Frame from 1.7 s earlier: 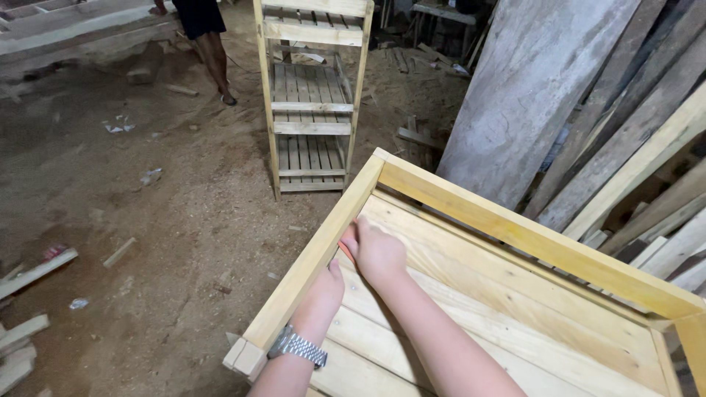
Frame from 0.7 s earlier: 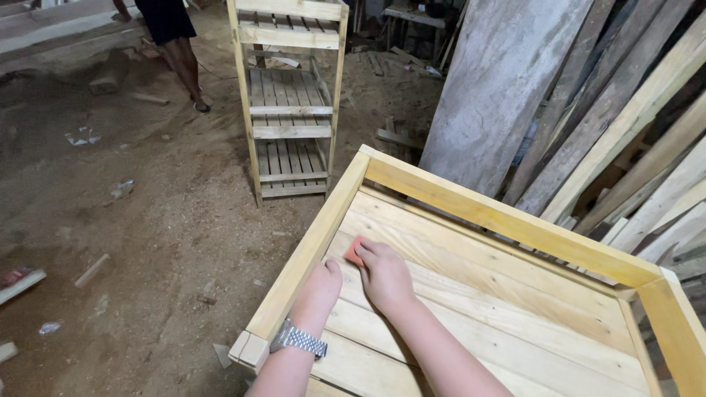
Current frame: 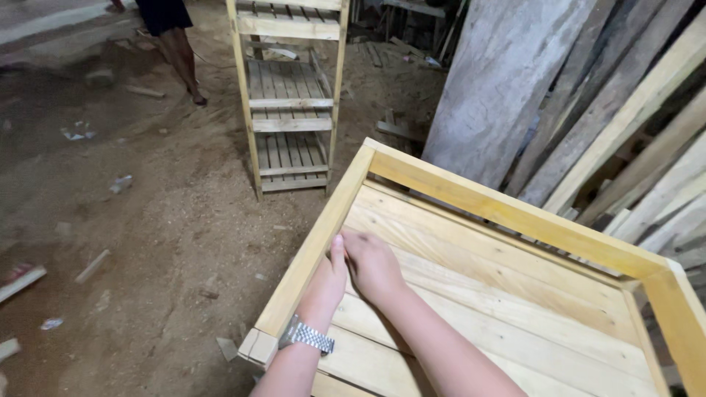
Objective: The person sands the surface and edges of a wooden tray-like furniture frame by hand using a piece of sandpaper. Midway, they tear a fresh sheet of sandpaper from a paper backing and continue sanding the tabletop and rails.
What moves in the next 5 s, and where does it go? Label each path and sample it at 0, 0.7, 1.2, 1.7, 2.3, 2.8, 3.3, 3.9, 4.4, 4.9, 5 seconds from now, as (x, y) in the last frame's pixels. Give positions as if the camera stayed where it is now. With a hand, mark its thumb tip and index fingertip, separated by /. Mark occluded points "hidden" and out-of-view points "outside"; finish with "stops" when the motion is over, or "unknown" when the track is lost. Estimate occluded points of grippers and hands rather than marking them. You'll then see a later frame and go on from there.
small orange sandpaper piece: (345, 245) (346, 236) (347, 231) (364, 267) (381, 274) (450, 283) (465, 289) (451, 300) (386, 285) (362, 263) (357, 258)
left hand: (339, 240)/(331, 239) (339, 240)/(331, 240) (341, 241)/(337, 244) (341, 258)/(330, 268) (362, 263)/(351, 240) (358, 262)/(348, 242) (351, 252)/(342, 243) (350, 250)/(336, 243) (347, 249)/(337, 241) (348, 251)/(350, 247) (350, 249)/(345, 243)
right hand: (343, 258)/(335, 250) (337, 256)/(333, 251) (345, 255)/(340, 252) (368, 272)/(364, 263) (382, 287)/(382, 265) (450, 289)/(450, 278) (468, 295)/(461, 288) (452, 311)/(446, 298) (392, 296)/(385, 289) (333, 263)/(335, 252) (358, 267)/(352, 262)

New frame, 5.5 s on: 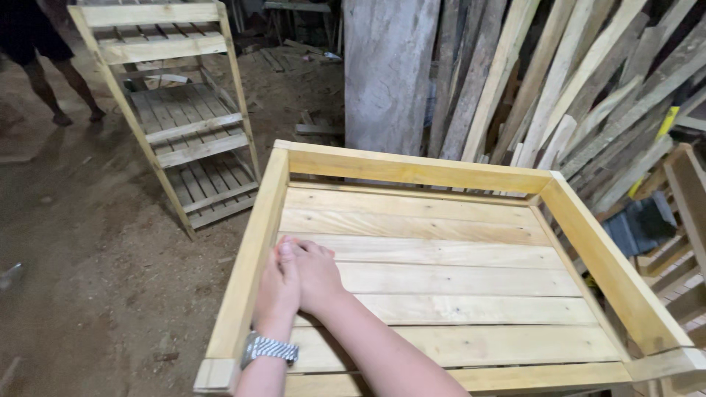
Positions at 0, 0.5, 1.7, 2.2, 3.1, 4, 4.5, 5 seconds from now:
small orange sandpaper piece: (286, 240) (401, 249) (410, 260) (439, 260) (551, 278) (455, 251) (459, 253) (480, 256)
left hand: (289, 250)/(286, 252) (309, 259)/(280, 244) (409, 283)/(397, 248) (408, 283)/(404, 248) (410, 279)/(410, 249) (405, 279)/(395, 241) (408, 281)/(398, 242) (413, 284)/(406, 244)
right hand: (282, 265)/(286, 254) (413, 245)/(402, 254) (425, 264)/(425, 259) (451, 269)/(442, 267) (552, 277)/(552, 270) (465, 262)/(454, 259) (473, 264)/(461, 263) (493, 264)/(478, 265)

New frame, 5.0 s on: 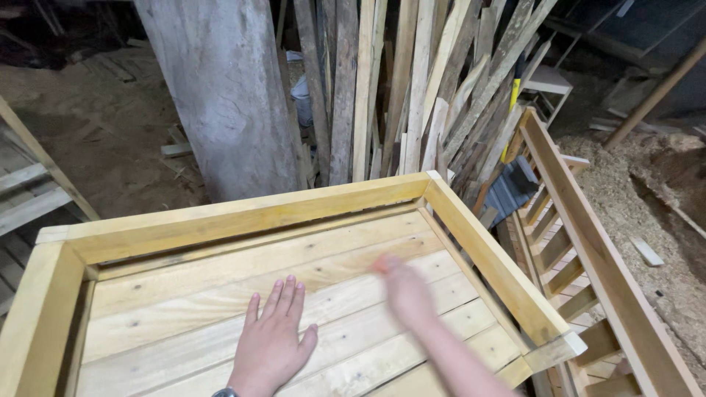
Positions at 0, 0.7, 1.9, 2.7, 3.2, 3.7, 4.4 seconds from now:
small orange sandpaper piece: (381, 265) (422, 241) (355, 259) (374, 258) (337, 273) (296, 285) (285, 278)
left hand: (312, 329)/(297, 281) (313, 322)/(290, 279) (308, 319)/(285, 276) (309, 320)/(285, 276) (310, 316)/(287, 275) (289, 298)/(286, 270) (211, 315)/(210, 295)
right hand: (393, 270)/(381, 274) (421, 244)/(421, 237) (368, 265)/(359, 266) (389, 266)/(375, 264) (350, 291)/(338, 282) (309, 300)/(304, 285) (296, 275)/(286, 280)

